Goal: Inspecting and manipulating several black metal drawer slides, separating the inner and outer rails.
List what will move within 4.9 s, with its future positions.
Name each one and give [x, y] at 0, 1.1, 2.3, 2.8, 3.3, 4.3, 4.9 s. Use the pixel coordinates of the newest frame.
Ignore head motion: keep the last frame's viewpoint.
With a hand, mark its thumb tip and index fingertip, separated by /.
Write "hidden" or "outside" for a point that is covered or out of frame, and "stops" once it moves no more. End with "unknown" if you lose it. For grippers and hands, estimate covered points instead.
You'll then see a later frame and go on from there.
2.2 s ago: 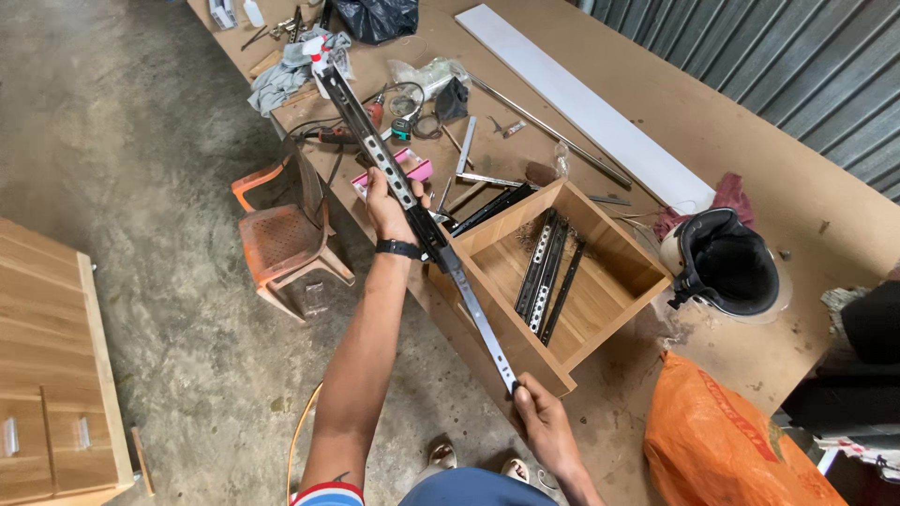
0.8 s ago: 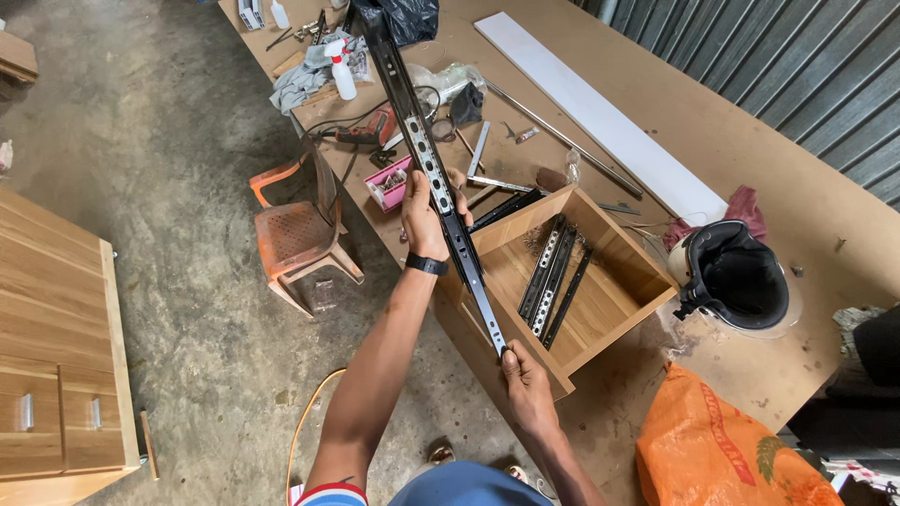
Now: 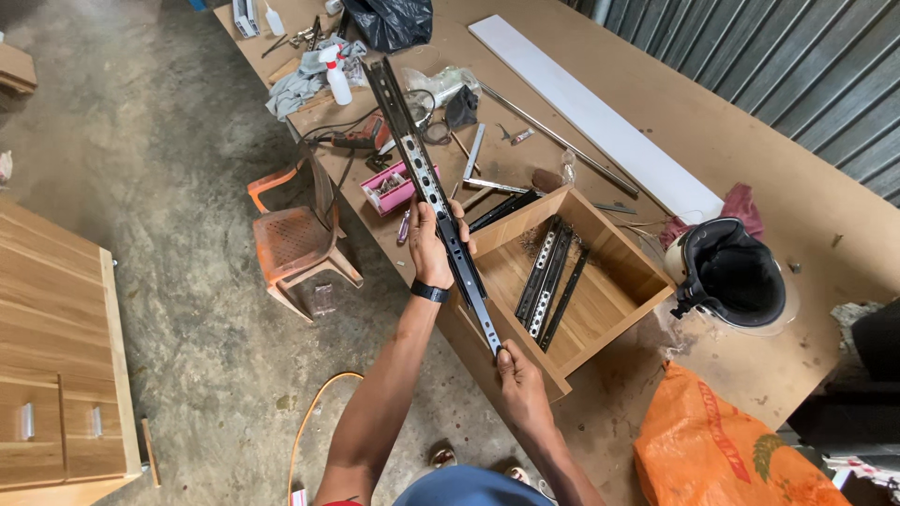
black telescopic drawer slide: [437, 208] [440, 260] [386, 281] [367, 295] [388, 220] [472, 229] [484, 207]
black drawer slide with silver bearing cage: [550, 282] [550, 282] [550, 282] [550, 282] [550, 282] [552, 288] [538, 221]
left hand: [426, 210]/[441, 208] [428, 272]/[464, 280] [297, 218]/[337, 219] [252, 219]/[304, 218] [360, 223]/[407, 231] [469, 231]/[469, 229] [532, 210]/[560, 222]
right hand: [501, 355]/[503, 381] [512, 336]/[538, 300] [518, 402]/[506, 371] [532, 426]/[520, 381] [453, 310]/[492, 266] [525, 330]/[543, 335] [529, 279]/[525, 288]

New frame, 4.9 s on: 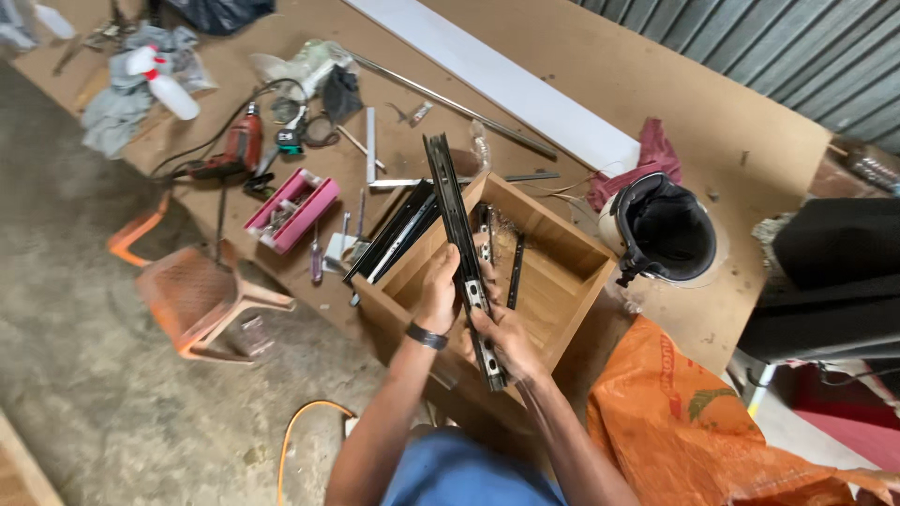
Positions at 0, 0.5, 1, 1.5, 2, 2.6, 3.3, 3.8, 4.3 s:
black drawer slide with silver bearing cage: [464, 261] [385, 300] [382, 339] [438, 357] [357, 347] [298, 350] [383, 337] [406, 330] [393, 287]
thin black inner rail: [516, 271] [516, 271] [516, 271] [516, 271] [516, 271] [516, 271] [516, 271] [516, 271] [513, 292]
left hand: [454, 245]/[489, 246] [348, 283]/[409, 292] [368, 336]/[402, 300] [411, 343]/[451, 347] [341, 348]/[390, 325] [236, 287]/[283, 276] [357, 337]/[387, 301] [406, 343]/[428, 323] [409, 299]/[422, 306]
right hand: [471, 316]/[469, 324] [448, 370]/[448, 370] [418, 376]/[456, 312] [414, 320]/[421, 314] [417, 388]/[424, 381] [427, 424]/[418, 435] [512, 423]/[514, 396] [485, 391]/[489, 360] [494, 373]/[508, 360]

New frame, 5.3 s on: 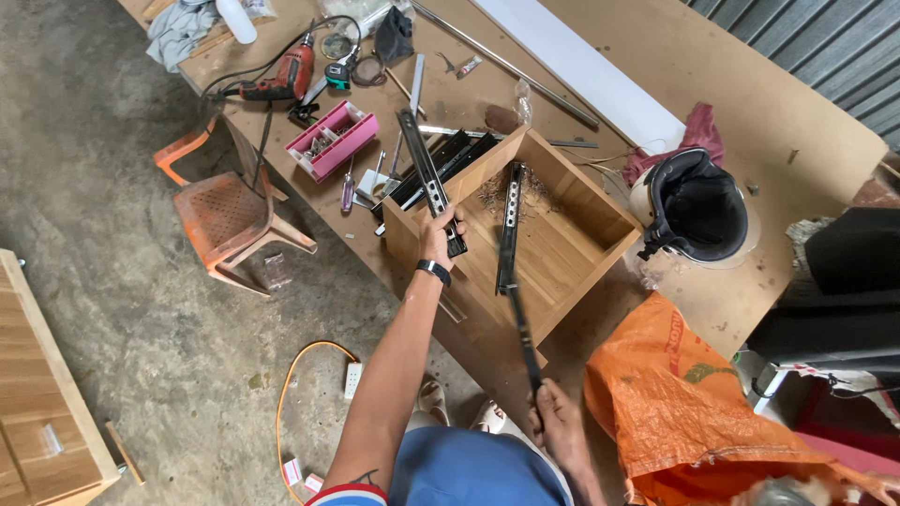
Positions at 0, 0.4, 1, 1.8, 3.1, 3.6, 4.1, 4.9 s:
black drawer slide with silver bearing cage: [430, 183] [437, 190] [457, 182] [341, 195] [310, 312] [326, 228] [358, 160] [361, 142]
thin black inner rail: [525, 337] [514, 321] [516, 216] [477, 179] [355, 150] [470, 129] [487, 134] [503, 121]
wooden-handled hammer: hidden hidden hidden hidden [408, 158] [408, 158] [408, 158] [403, 138]
left hand: [453, 206]/[450, 204] [454, 203]/[461, 201] [495, 252]/[485, 228] [403, 248]/[411, 245] [255, 379]/[217, 393] [313, 269]/[313, 284] [328, 177]/[320, 192] [352, 179]/[341, 176]
right hand: [539, 394]/[531, 412] [544, 393]/[533, 412] [497, 298]/[500, 295] [439, 288]/[444, 292] [350, 242]/[353, 250] [448, 142]/[446, 163] [426, 163]/[430, 156] [433, 139]/[429, 135]

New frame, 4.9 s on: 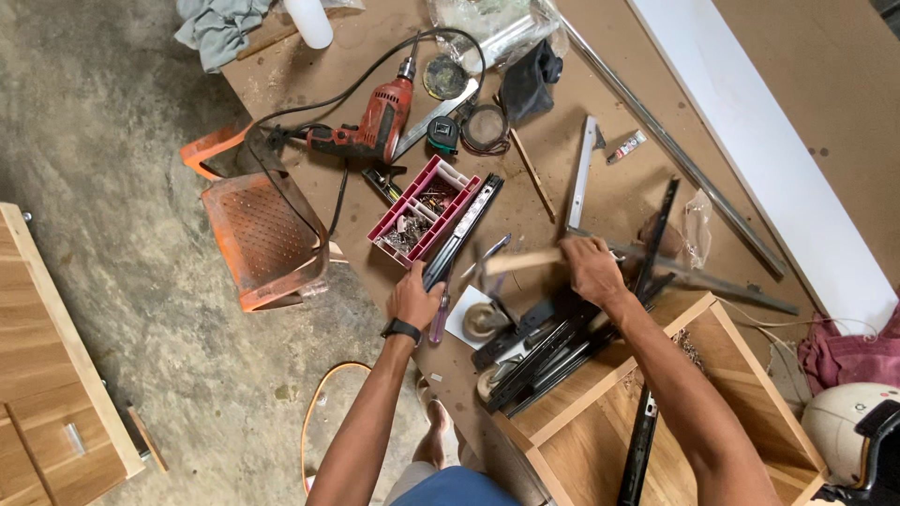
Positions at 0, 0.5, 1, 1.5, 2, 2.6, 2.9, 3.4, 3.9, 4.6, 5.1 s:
black drawer slide with silver bearing cage: [461, 235] [449, 253] [405, 340] [409, 345] [404, 344] [401, 344] [379, 350] [325, 364] [337, 367] [330, 421] [337, 422]
wooden-handled hammer: [526, 260] [604, 167] [496, 286] [417, 357] [431, 336] [427, 359] [460, 377] [449, 398] stops
left hand: [444, 290]/[429, 276] [417, 311]/[400, 295] [383, 390]/[385, 388] [397, 384]/[406, 400] [391, 389]/[398, 409] [384, 386]/[387, 406] [360, 401]/[359, 418] [337, 431]/[340, 419] [325, 503]/[326, 441] outside/[315, 493] outside
right hand: [563, 262]/[557, 252] [597, 206]/[574, 210] [495, 297]/[483, 299] [413, 390]/[437, 370] [423, 370]/[435, 364] [421, 387]/[437, 373] [450, 403]/[480, 389] [383, 373]/[401, 361] [340, 357]/[341, 353] [325, 396]/[332, 377] [350, 383]/[353, 371]

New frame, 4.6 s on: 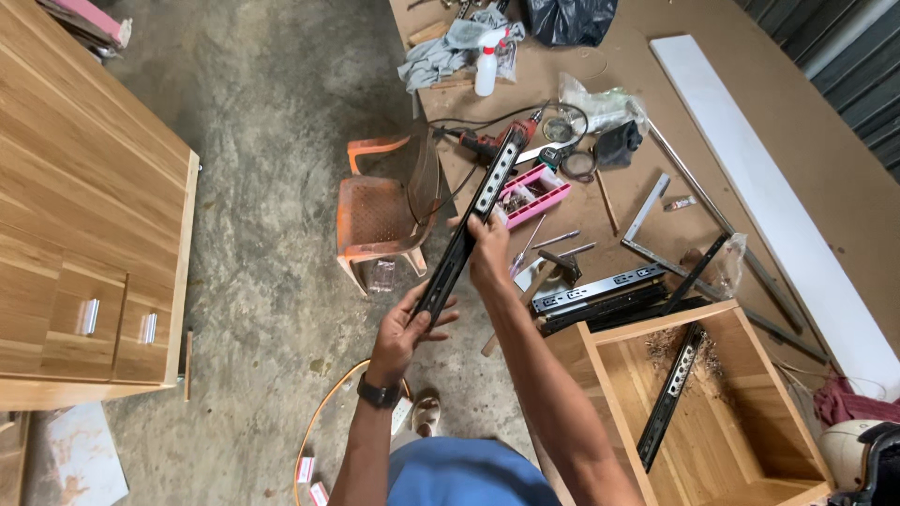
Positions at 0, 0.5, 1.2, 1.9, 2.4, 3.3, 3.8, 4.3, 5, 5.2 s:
black drawer slide with silver bearing cage: [468, 232] [475, 230] [497, 231] [475, 216] [413, 197] [318, 198] [329, 223] [344, 226] [289, 207] [288, 214]
left hand: [428, 318]/[434, 286] [438, 338]/[442, 306] [417, 379]/[421, 344] [330, 330]/[321, 309] [369, 191]/[383, 186] [290, 162]/[317, 158] [309, 177]/[340, 178] [315, 177]/[337, 192] [335, 216]/[348, 216] [344, 222]/[358, 223]
right hand: [468, 220]/[474, 214] [492, 208]/[490, 212] [541, 162]/[528, 171] [560, 163]/[562, 154] [535, 187]/[534, 180] [390, 285]/[429, 228] [347, 308]/[372, 247] [364, 291]/[375, 242] [440, 247]/[406, 253] [451, 244]/[420, 245]

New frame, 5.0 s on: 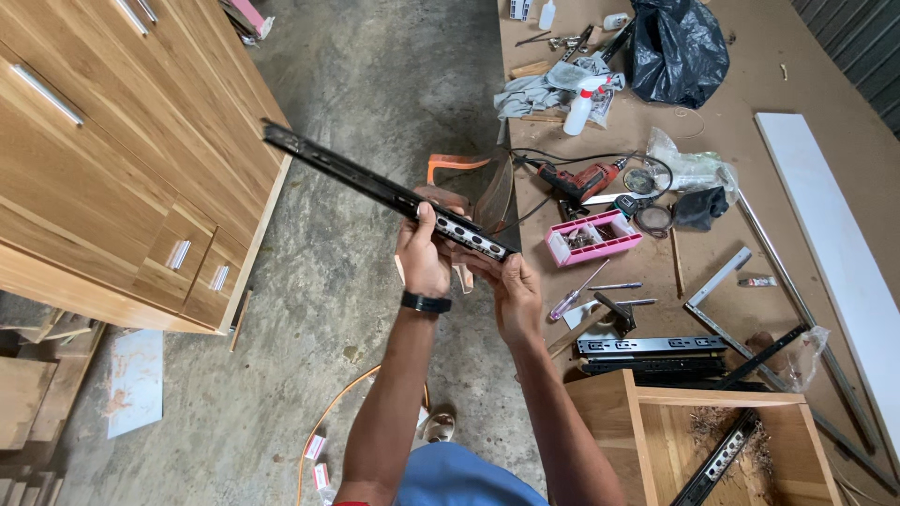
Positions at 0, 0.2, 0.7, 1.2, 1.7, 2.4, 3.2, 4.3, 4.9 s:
black drawer slide with silver bearing cage: [390, 193] [387, 198] [484, 242] [522, 302] [536, 304] [550, 302] [536, 313] [545, 296] [535, 280]
wooden-handled hammer: [577, 332] [577, 332] [577, 332] [578, 323] [571, 317] [561, 292] [555, 340] [550, 356] [543, 362]
left hand: [425, 209]/[435, 212] [433, 216]/[444, 220] [460, 262]/[453, 242] [491, 321]/[484, 322] [500, 320]/[499, 332] [518, 326]/[512, 342] [519, 336]/[527, 338] [494, 333]/[471, 346] [475, 335]/[463, 342]
right hand: [513, 259]/[479, 257] [522, 259]/[492, 253] [603, 260]/[594, 259] [533, 342]/[572, 352] [552, 341]/[556, 350] [546, 326]/[556, 331] [541, 366]/[550, 366] [524, 370]/[559, 370] [587, 250]/[577, 245]

